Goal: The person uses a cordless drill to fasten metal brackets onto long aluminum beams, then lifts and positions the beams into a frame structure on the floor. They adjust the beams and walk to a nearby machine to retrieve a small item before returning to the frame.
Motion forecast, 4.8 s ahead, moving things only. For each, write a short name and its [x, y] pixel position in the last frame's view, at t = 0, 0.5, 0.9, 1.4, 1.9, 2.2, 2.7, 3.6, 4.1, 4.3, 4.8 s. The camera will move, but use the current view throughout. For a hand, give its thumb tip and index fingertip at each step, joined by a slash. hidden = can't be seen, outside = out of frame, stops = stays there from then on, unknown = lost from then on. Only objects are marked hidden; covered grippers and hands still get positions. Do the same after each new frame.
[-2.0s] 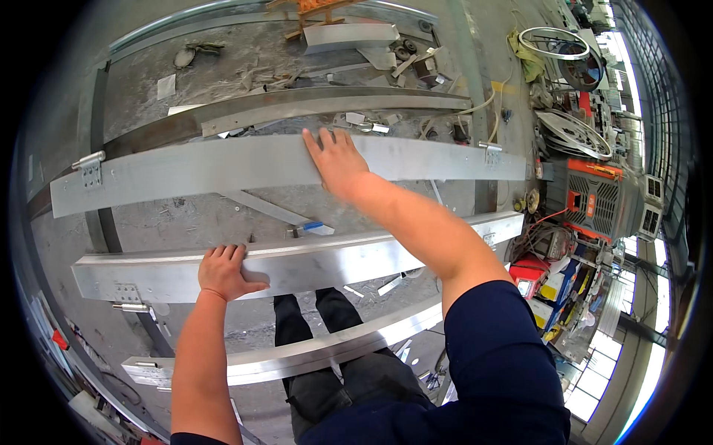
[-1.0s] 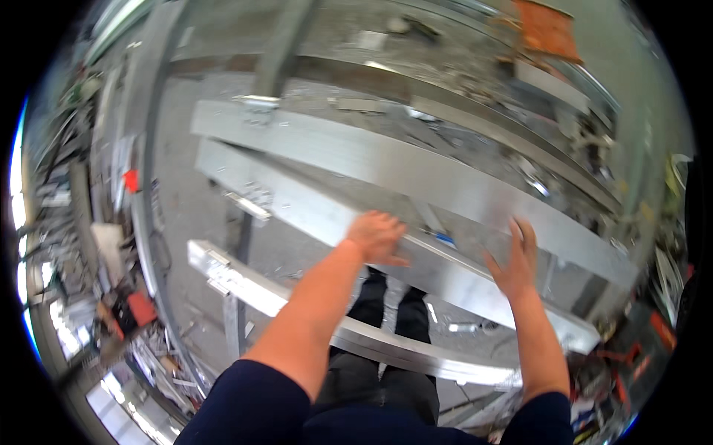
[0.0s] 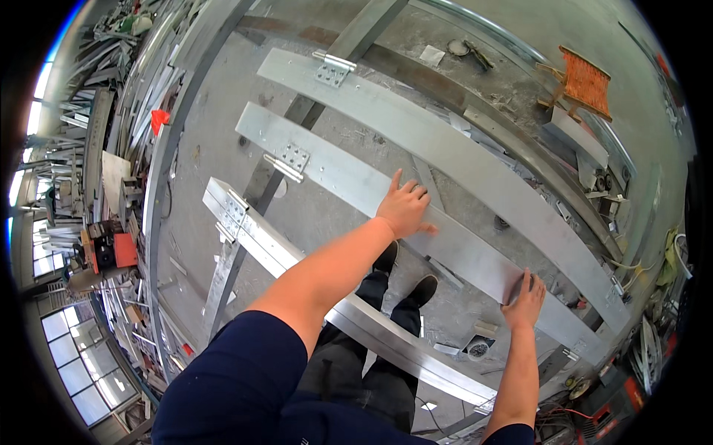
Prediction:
wide aluminum beam with hinges: [443, 239] [444, 240] [442, 234] [452, 225] [447, 224] [445, 226] [432, 234] [408, 250] [414, 249] [429, 249] [455, 233]
small dark metal hinge pins: hidden hidden hidden hidden [287, 179] [277, 171] [289, 130] [316, 60] [274, 79] [313, 128] [526, 266]
left hand: [435, 227]/[425, 196] [435, 208]/[426, 199] [430, 208]/[423, 203] [387, 196]/[386, 185] [286, 161]/[292, 169] [269, 156]/[276, 160] [280, 82]/[286, 81] [310, 61]/[312, 57] [268, 73]/[282, 75] [311, 115]/[318, 125] [530, 278]/[525, 267]
right hand: [510, 300]/[529, 269] [442, 225]/[459, 211] [434, 206]/[442, 208] [433, 192]/[445, 201] [436, 194]/[449, 203] [438, 196]/[449, 205] [436, 200]/[448, 206] [426, 203]/[442, 204] [415, 195]/[429, 205] [417, 192]/[430, 204] [412, 239]/[429, 215]

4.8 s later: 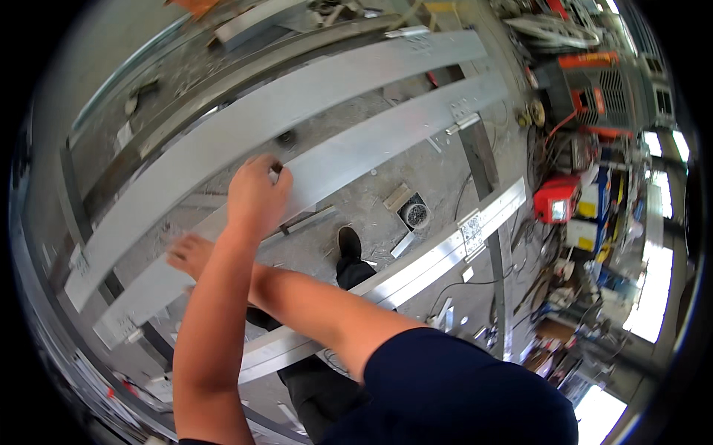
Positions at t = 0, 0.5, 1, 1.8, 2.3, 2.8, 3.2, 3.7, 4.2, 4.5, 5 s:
wide aluminum beam with hinges: [284, 191] [272, 189] [286, 212] [317, 219] [318, 221] [315, 207] [265, 171] stops
narrow aluminum beam with hinges: [373, 305] [373, 305] [373, 305] [373, 305] [373, 305] [373, 305] [373, 305] [373, 305] [309, 335] [298, 337] [296, 336]
narrow aluminum beam with hinges: [368, 294] [368, 294] [368, 294] [368, 294] [368, 294] [368, 294] [368, 294] [368, 294] [299, 319] [290, 320] [273, 291]
small dark metal hinge pins: [275, 169] hidden hidden hidden hidden hidden [415, 273] [364, 340] hidden hidden hidden
left hand: [290, 169]/[281, 168] [311, 144]/[292, 153] [310, 152]/[297, 158] [322, 155]/[308, 159] [329, 153]/[313, 159] [327, 147]/[310, 152] [312, 232]/[315, 244] [354, 315]/[365, 324] [310, 351]/[323, 353] [281, 349]/[296, 346] [283, 339]/[290, 335]
right hand: [195, 278]/[183, 250] [461, 145]/[451, 147] [447, 149]/[444, 149] [420, 41]/[414, 37] [399, 47]/[400, 43] [385, 156]/[381, 169] [404, 276]/[404, 275] [372, 352]/[360, 327] [360, 326]/[336, 292] [334, 333]/[315, 293] [313, 285]/[319, 270]

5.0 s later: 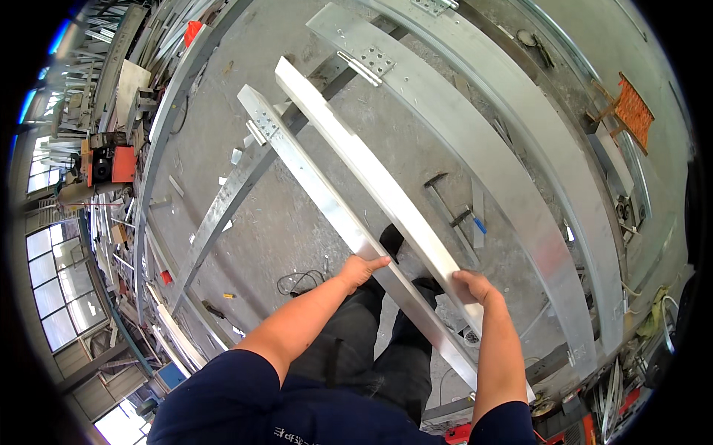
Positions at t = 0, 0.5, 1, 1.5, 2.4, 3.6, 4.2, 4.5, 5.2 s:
narrow aluminum beam with hinges: [381, 265] [381, 266] [381, 265] [363, 267] [246, 225] stops
narrow aluminum beam with hinges: [414, 228] [432, 225] [433, 224] [437, 226] [433, 246] hidden [63, 205] [177, 360] [228, 404]
left hand: [388, 259]/[381, 259] [388, 261]/[380, 259] [387, 258]/[381, 259] [360, 274]/[362, 275] [334, 312]/[322, 310] [307, 407]/[316, 410] [230, 424]/[226, 423] [241, 428]/[225, 425] [273, 444]/[276, 444]
right hand: [452, 277]/[455, 273] [453, 278]/[472, 252] [455, 273]/[468, 252] [421, 319]/[441, 301] [469, 338]/[485, 325] unknown

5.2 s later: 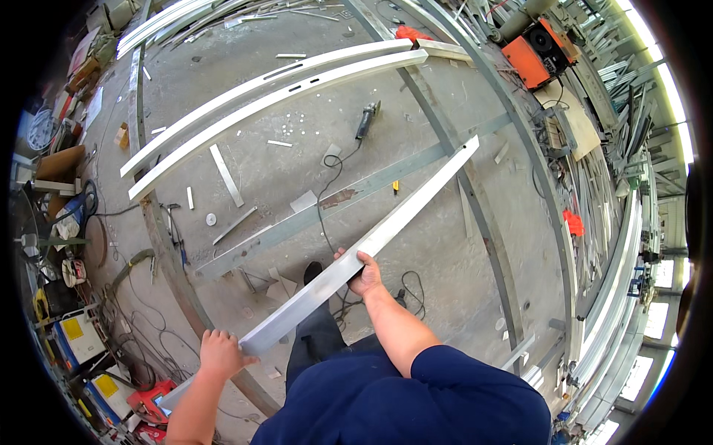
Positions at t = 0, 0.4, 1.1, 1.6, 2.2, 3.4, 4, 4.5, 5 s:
narrow aluminum beam with hinges: [515, 356] [515, 356] [515, 356] [515, 356] [432, 397] [428, 375] stops
narrow aluminum beam with hinges: [340, 270] [328, 236] [369, 216] [428, 269] stops
left hand: [255, 361]/[232, 348] [239, 305]/[225, 300] [279, 273]/[270, 264] [302, 339]/[288, 328] [367, 381]/[354, 370] [381, 379]/[369, 365] [408, 329]/[398, 323] [467, 320]/[467, 308] [512, 356]/[511, 346]
right hand: [358, 252]/[345, 249] [348, 261]/[359, 257] [398, 375]/[402, 375] [416, 410]/[411, 413] [422, 408]/[415, 409] [412, 399]/[413, 399] [414, 431]/[409, 431] [407, 416]/[399, 416] [424, 429]/[417, 427]

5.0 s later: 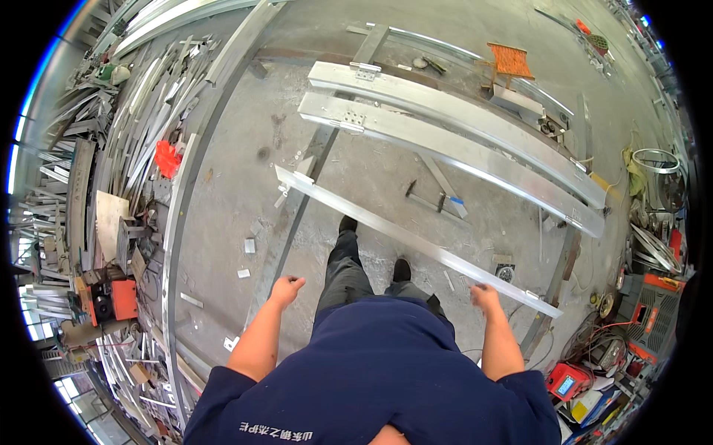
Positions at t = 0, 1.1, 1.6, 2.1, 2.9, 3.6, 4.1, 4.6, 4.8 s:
left hand: [303, 280]/[296, 280] [314, 204]/[310, 207] [271, 266]/[267, 271] [272, 333]/[268, 335] [251, 257]/[247, 260] [282, 249]/[275, 245] [354, 199]/[347, 192] [402, 206]/[398, 209] [409, 222]/[401, 220]
right hand: [471, 288]/[473, 286] [431, 329]/[439, 324] [550, 223]/[479, 240] unknown

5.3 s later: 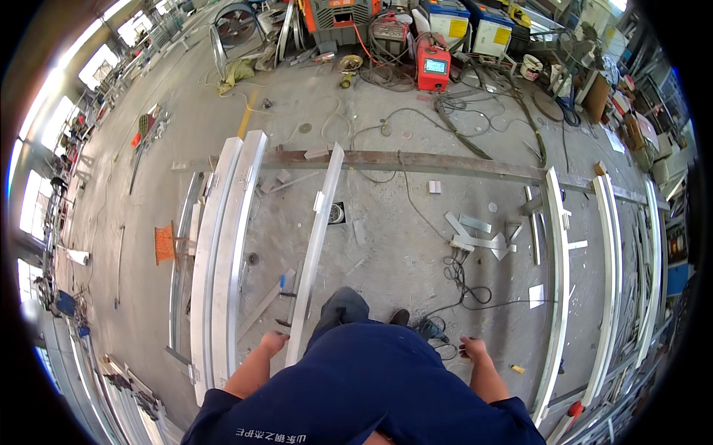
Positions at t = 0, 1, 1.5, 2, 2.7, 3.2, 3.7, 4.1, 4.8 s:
small dark metal hinge pins: hidden hidden hidden [334, 154] [429, 59] [452, 48] [473, 32] [485, 31] [496, 22]
small aluminum offcut: [317, 152] [319, 159] [282, 182] hidden hidden hidden hidden hidden hidden
left hand: [288, 337]/[284, 338] [328, 165]/[328, 162] [314, 186]/[311, 194] [338, 147]/[337, 154] [423, 58]/[429, 68] [447, 40]/[458, 52] [471, 30]/[474, 35] [482, 30]/[483, 35] [435, 66]/[433, 71]
right hand: [461, 338]/[461, 341] [486, 239]/[488, 247] [494, 179]/[497, 187] [459, 125]/[468, 129] [438, 53]/[435, 53] [452, 47]/[450, 46] [473, 30]/[474, 29] [484, 28]/[484, 27] [496, 21]/[495, 21]

